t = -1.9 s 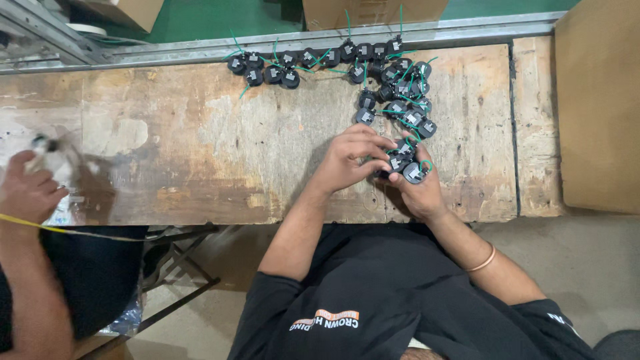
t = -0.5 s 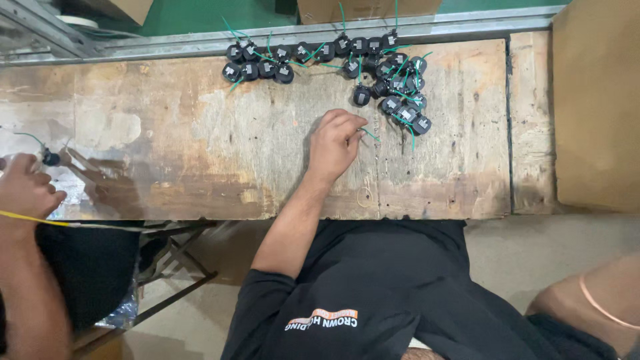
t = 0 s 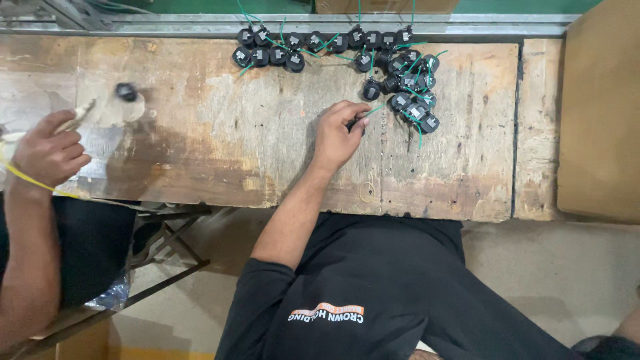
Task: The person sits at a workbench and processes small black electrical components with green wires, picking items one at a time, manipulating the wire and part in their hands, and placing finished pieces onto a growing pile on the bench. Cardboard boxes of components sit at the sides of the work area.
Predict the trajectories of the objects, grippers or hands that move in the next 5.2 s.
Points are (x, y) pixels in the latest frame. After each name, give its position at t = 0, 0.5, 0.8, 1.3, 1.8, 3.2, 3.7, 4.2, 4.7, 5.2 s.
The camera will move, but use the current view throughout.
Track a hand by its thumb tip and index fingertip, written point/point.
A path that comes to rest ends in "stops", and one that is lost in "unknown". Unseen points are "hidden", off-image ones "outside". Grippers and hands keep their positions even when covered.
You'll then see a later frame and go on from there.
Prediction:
black component with green wire: (354, 122) (382, 135) (390, 164) (396, 167) (401, 170) (398, 169) (392, 185) (386, 191) hidden hidden
black component with green wire: hidden hidden hidden hidden hidden hidden hidden (316, 61) (386, 182) (377, 197)
left hand: (365, 121)/(367, 109) (381, 136)/(377, 128) (396, 157)/(397, 148) (405, 165)/(400, 154) (398, 164)/(406, 157) (354, 112)/(344, 69) (306, 96)/(279, 66) (308, 51)/(309, 43) (382, 168)/(388, 165) (381, 192)/(365, 182)

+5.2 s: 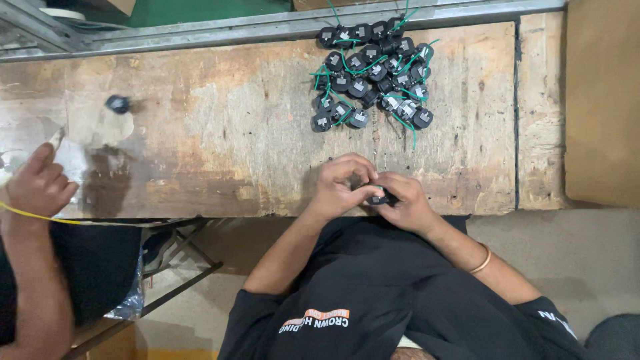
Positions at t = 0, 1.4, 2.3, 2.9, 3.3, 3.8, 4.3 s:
black component with green wire: (377, 195) (387, 192) (402, 187) (394, 200) (423, 177) (425, 166) (426, 165)
black component with green wire: hidden (245, 44) (369, 178) (377, 194) (409, 172) (411, 161) (413, 161)
black component with green wire: hidden hidden hidden (162, 64) (162, 64) (198, 105) (229, 141)
left hand: (380, 191)/(363, 182) (371, 185)/(359, 178) (358, 158)/(361, 154) (382, 190)/(367, 180) (283, 156)/(265, 145) (217, 62)/(179, 35) (243, 128)/(234, 120)
right hand: (371, 199)/(373, 182) (371, 200)/(380, 182) (374, 193)/(382, 162) (376, 203)/(373, 181) (404, 189)/(395, 169) (419, 170)/(403, 157) (423, 170)/(405, 157)

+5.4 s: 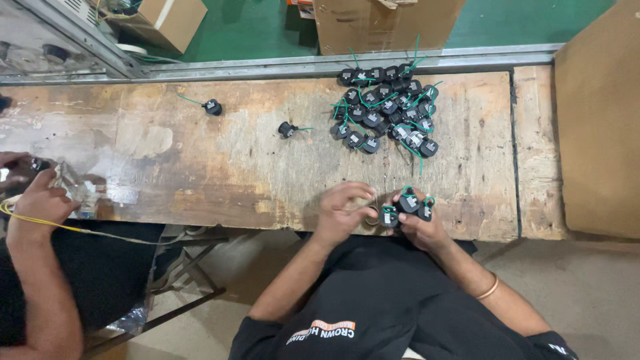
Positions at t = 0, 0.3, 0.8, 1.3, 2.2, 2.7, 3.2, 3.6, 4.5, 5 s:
black component with green wire: (425, 211) (430, 194) (427, 198) (428, 201) (460, 216) hidden hidden hidden hidden hidden
black component with green wire: (407, 203) (422, 183) (420, 184) (421, 186) (452, 200) hidden hidden hidden hidden hidden
black component with green wire: (389, 216) (406, 195) (398, 186) (401, 188) (428, 201) hidden hidden hidden hidden hidden
black component with green wire: (212, 107) (212, 107) (337, 204) (398, 209) (420, 221) hidden hidden hidden hidden hidden
black component with green wire: (286, 130) (286, 130) (286, 130) (286, 130) (286, 130) (286, 130) (295, 160) (378, 207) (385, 208) (384, 210)
black component with green wire: hidden hidden hidden hidden hidden hidden (189, 117) (189, 117) (253, 111) (287, 108)
left hand: (370, 205)/(360, 193) (219, 105)/(185, 101) (338, 185)/(337, 181) (380, 203)/(382, 197) (341, 196)/(336, 187) (293, 153)/(289, 125) (300, 156)/(295, 149) (379, 189)/(382, 184) (218, 120)/(210, 95) (289, 116)/(284, 94)
right hand: (403, 216)/(398, 199) (421, 199)/(411, 179) (415, 205)/(409, 180) (408, 204)/(411, 180) (432, 220)/(444, 192) unknown

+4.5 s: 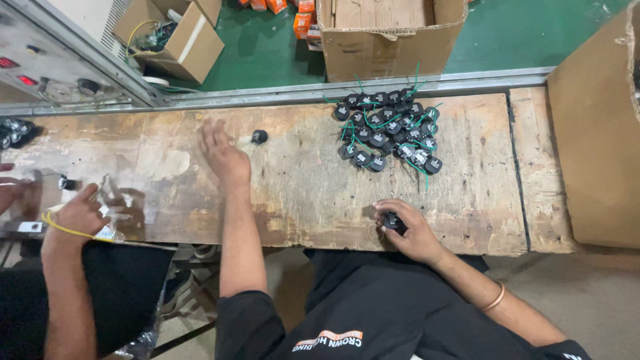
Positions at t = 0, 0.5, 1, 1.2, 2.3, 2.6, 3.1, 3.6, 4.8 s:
black component with green wire: (265, 133) (297, 129) (346, 193) (388, 214) (389, 216) (392, 220) (397, 214) hidden (407, 233)
black component with green wire: hidden hidden hidden hidden (311, 106) (319, 148) (343, 196) (389, 222) (390, 226)
left hand: (231, 143)/(225, 119) (298, 138)/(294, 117) (353, 199)/(349, 186) (387, 213)/(395, 210) (320, 113)/(297, 89) (328, 147)/(323, 134) (340, 195)/(339, 185) (379, 224)/(380, 216) (390, 214)/(392, 209)
right hand: (387, 229)/(379, 211) (384, 230)/(377, 218) (383, 231)/(381, 199) (385, 230)/(388, 197) (386, 229)/(381, 203) (385, 229)/(374, 216) (380, 230)/(381, 201) (380, 236)/(381, 216) (382, 239)/(386, 216)

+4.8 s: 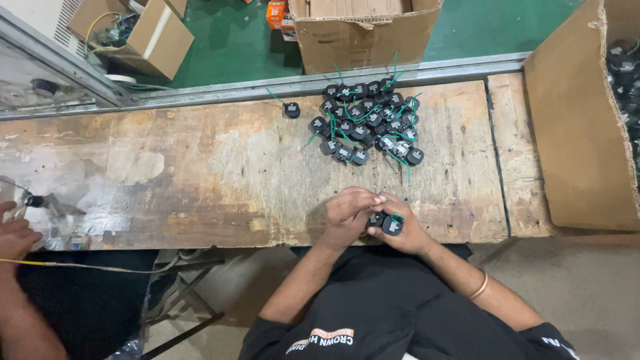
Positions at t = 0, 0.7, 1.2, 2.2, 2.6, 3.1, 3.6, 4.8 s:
black component with green wire: (393, 225) (403, 218) (413, 208) (416, 203) (418, 200) (417, 203) (414, 212) hidden
black component with green wire: (376, 218) (385, 210) (397, 198) (402, 193) (409, 185) (411, 186) (409, 195) hidden
black component with green wire: (291, 110) (291, 110) (318, 169) (383, 205) (389, 189) (390, 190) (388, 194) hidden
black component with green wire: hidden hidden (315, 135) (315, 135) (344, 187) (386, 208) (379, 211) hidden
left hand: (376, 207)/(378, 202) (297, 112)/(269, 98) (312, 165)/(310, 160) (318, 148)/(316, 127) (338, 183)/(335, 178) (381, 209)/(380, 201) (377, 199)/(371, 190) (329, 176)/(313, 156)
right hand: (369, 232)/(372, 208) (375, 228)/(375, 214) (397, 213)/(387, 192) (393, 210)/(390, 187) (400, 206)/(400, 179) (393, 212)/(400, 182) (384, 218)/(398, 189) (594, 201)/(604, 189)

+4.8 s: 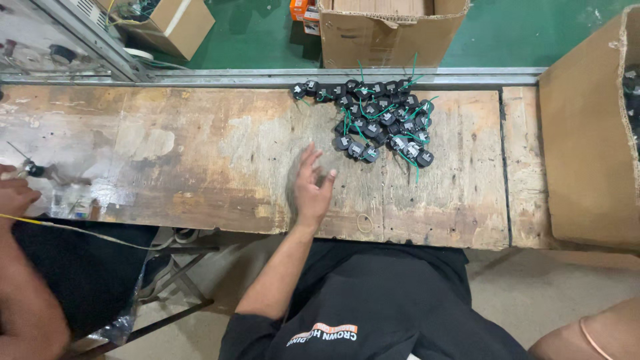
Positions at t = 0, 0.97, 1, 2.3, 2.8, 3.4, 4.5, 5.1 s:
black component with green wire: (298, 91) (291, 159) (297, 165) (382, 220) (383, 214) hidden hidden hidden
black component with green wire: hidden (320, 128) (320, 128) (320, 128) (333, 163) (385, 217) (383, 216) hidden
black component with green wire: hidden hidden hidden hidden (308, 113) (308, 113) (306, 113) (387, 214)
left hand: (334, 171)/(321, 150) (291, 153)/(287, 142) (296, 156)/(291, 145) (325, 143)/(316, 120) (336, 168)/(333, 156) (374, 207)/(380, 197) (314, 122)/(305, 92) (382, 212)/(384, 204)
right hand: (592, 221)/(603, 210) (374, 220)/(370, 205) (374, 219)/(371, 199) (377, 226)/(367, 213) (373, 222)/(369, 203) (367, 225)/(373, 204) (371, 228)/(371, 196) (371, 229)/(374, 205)

